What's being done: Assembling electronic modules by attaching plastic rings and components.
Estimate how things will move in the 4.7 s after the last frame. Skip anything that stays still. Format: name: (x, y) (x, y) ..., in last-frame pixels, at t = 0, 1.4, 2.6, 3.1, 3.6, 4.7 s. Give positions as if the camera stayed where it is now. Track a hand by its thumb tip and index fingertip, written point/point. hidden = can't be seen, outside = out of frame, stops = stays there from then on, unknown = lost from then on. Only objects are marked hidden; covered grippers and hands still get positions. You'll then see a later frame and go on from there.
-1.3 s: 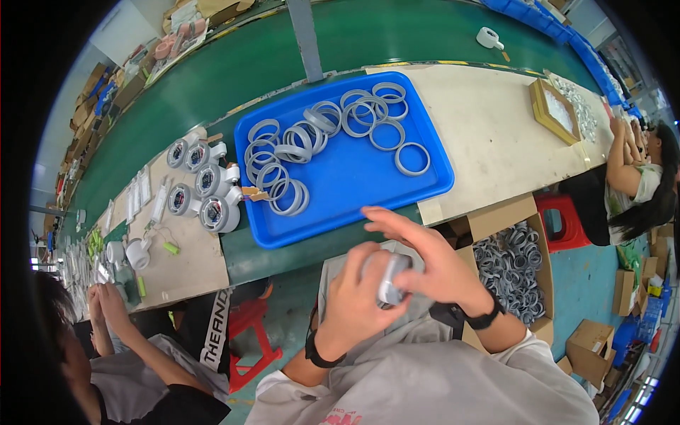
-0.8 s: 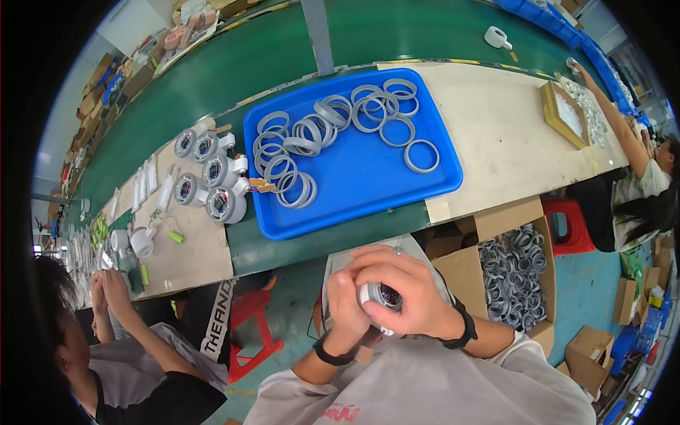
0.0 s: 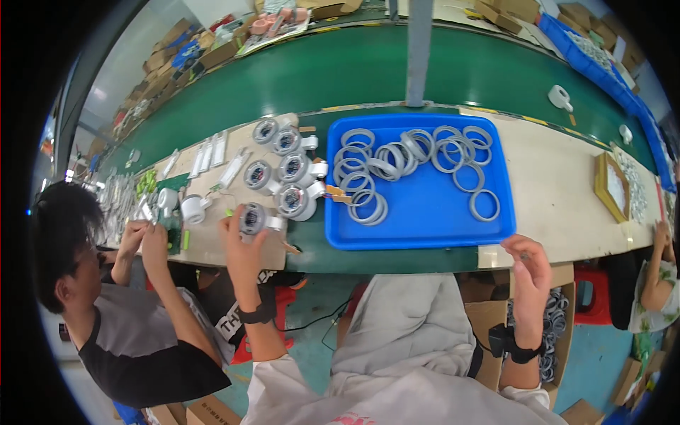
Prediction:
white round electronic module: (254, 220) (195, 207) stops
white round electronic module: (559, 97) (559, 97) (559, 97) (559, 97) (529, 82) (438, 280)
gray plastic ring: (484, 205) (515, 223) (485, 291) (580, 122) (532, 79) (497, 275)
left hand: (265, 235)/(242, 205) (362, 264)/(351, 244) (473, 298)/(497, 279) (324, 262)/(314, 249) (316, 257)/(310, 251) (452, 314)/(432, 251)
right hand: (516, 264)/(516, 245) (545, 256)/(498, 189) (477, 337)/(473, 258) (577, 139)/(577, 107) (535, 93)/(527, 72) (486, 317)/(494, 241)

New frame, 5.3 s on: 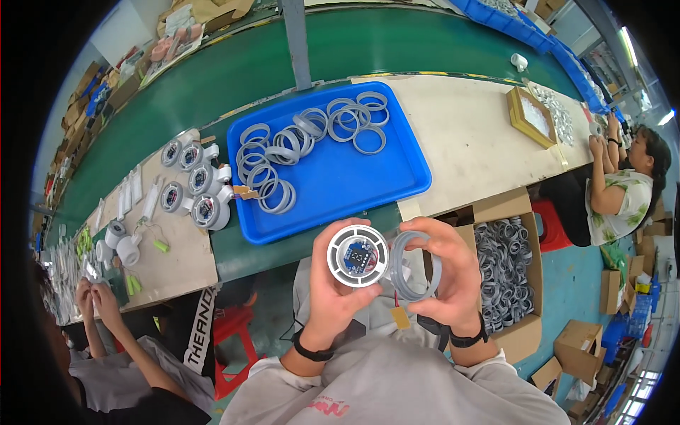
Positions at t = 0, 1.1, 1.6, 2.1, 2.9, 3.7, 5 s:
white round electronic module: (357, 256) (350, 251) (384, 271) (366, 294) (381, 284) (143, 250) (143, 250)
gray plastic ring: (415, 267) (367, 251) (394, 272) (378, 304) (381, 278) (176, 227) hidden
gray plastic ring: (369, 139) (369, 139) (369, 139) (369, 139) (369, 139) (369, 139) (368, 233)
left hand: (384, 289)/(347, 220) (377, 256)/(345, 216) (403, 280)/(398, 241) (322, 262)/(366, 246) (389, 308)/(370, 251) (181, 244)/(152, 235) (362, 256)/(350, 246)
right hand: (402, 311)/(422, 240) (379, 269)/(361, 232) (385, 247)/(365, 232) (358, 325)/(354, 266) (393, 286)/(362, 236) (467, 169)/(466, 155) (383, 234)/(371, 208)

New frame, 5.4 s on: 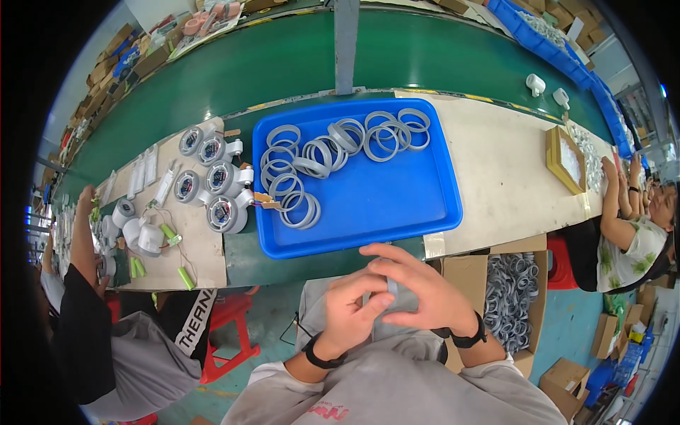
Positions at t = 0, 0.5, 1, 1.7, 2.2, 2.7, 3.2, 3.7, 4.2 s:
white round electronic module: (535, 84) (535, 84) (535, 84) (535, 84) (535, 84) (535, 84) (508, 73) (480, 66) (393, 271)
gray plastic ring: (391, 291) (412, 293) (416, 295) (410, 266) (538, 93) (548, 91) (523, 85) (481, 72) (409, 268)
left hand: (392, 295)/(386, 292) (406, 314)/(420, 277) (404, 296)/(428, 279) (406, 289)/(415, 252) (255, 277)/(239, 268) (267, 265)/(252, 262) (262, 266)/(244, 262) (268, 267)/(252, 265) (404, 282)/(379, 235)
right hand: (387, 312)/(372, 269) (422, 334)/(391, 260) (431, 339)/(391, 264) (420, 317)/(384, 239) (533, 104)/(529, 75) (532, 86)/(544, 87) (517, 73)/(518, 74) (480, 78)/(480, 59) (400, 299)/(387, 239)

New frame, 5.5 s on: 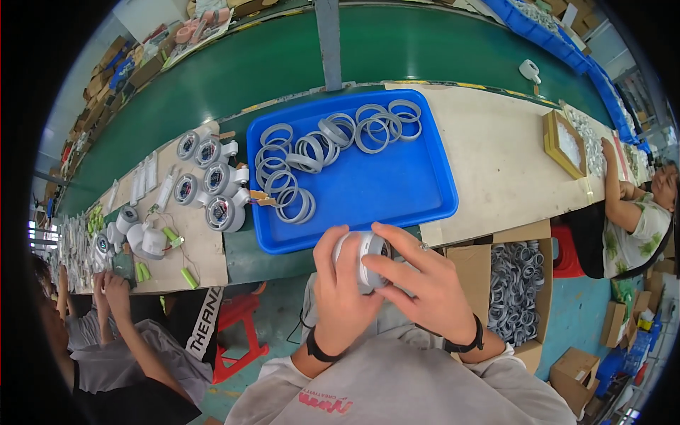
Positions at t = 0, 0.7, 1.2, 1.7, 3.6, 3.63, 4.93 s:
white round electronic module: (356, 262) (374, 296) (373, 305) (191, 229) (189, 221) stops
gray plastic ring: (373, 261) (387, 297) (379, 300) (185, 231) (184, 223) stops
gray plastic ring: (280, 188) (280, 188) (280, 188) (280, 188) (411, 248) (411, 254) (402, 272)
left hand: (388, 268)/(360, 233) (401, 304)/(390, 255) (390, 325)/(376, 274) (203, 236)/(174, 223) (392, 290)/(376, 241) (394, 289)/(378, 238) (402, 286)/(392, 238)
right hand: (386, 289)/(372, 260) (378, 306)/(361, 266) (391, 290)/(384, 237) (463, 191)/(465, 165) (439, 264)/(395, 211) (437, 269)/(392, 216) (412, 299)/(388, 228)

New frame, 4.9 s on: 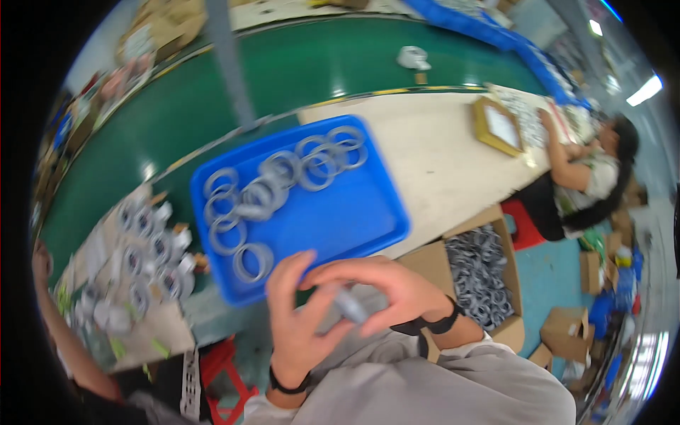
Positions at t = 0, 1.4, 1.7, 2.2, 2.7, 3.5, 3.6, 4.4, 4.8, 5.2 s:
white round electronic module: (412, 57) (398, 57) (375, 56) (312, 305) (310, 318) (296, 314) (297, 314) (297, 321) (298, 320) (299, 315)
gray plastic ring: (350, 305) (400, 51) (384, 57) (341, 301) (339, 303) (349, 313) (353, 309) (352, 312) (353, 313) (312, 308)
left hand: (352, 321)/(325, 282) (224, 319)/(225, 316) (228, 314)/(223, 311) (328, 335)/(289, 280) (341, 335)/(291, 300) (328, 341)/(274, 289) (329, 340)/(274, 290) (330, 351)/(271, 298) (331, 350)/(272, 298) (321, 316)/(288, 295)
right hand: (361, 339)/(317, 274) (391, 55)/(401, 45) (372, 57)/(379, 43) (338, 336)/(310, 305) (337, 351)/(315, 287) (353, 354)/(347, 290) (352, 352)/(349, 287) (356, 354)/(355, 288) (356, 353)/(355, 289) (331, 336)/(305, 302)

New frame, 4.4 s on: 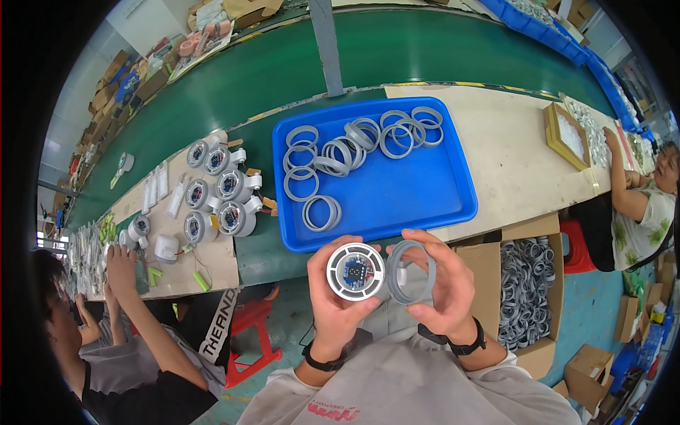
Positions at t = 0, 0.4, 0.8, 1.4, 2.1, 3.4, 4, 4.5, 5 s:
white round electronic module: (355, 272) (356, 272) (357, 268) (386, 280) (376, 296) (217, 248) stops
gray plastic ring: (410, 272) (411, 273) (370, 267) (396, 283) (388, 297) (213, 248) stops
left hand: (382, 301)/(338, 241) (383, 301)/(339, 241) (377, 275)/(355, 241) (408, 294)/(399, 256) (343, 271)/(368, 263) (320, 250)/(308, 241) (325, 235)/(314, 230) (325, 231)/(314, 227) (326, 239)/(314, 235)
right hand: (406, 310)/(423, 239) (407, 308)/(423, 241) (383, 292)/(371, 248) (382, 243)/(362, 251) (363, 311)/(361, 286) (478, 180)/(476, 158) (480, 164)/(481, 153) (481, 164)/(480, 152) (480, 172)/(479, 163)

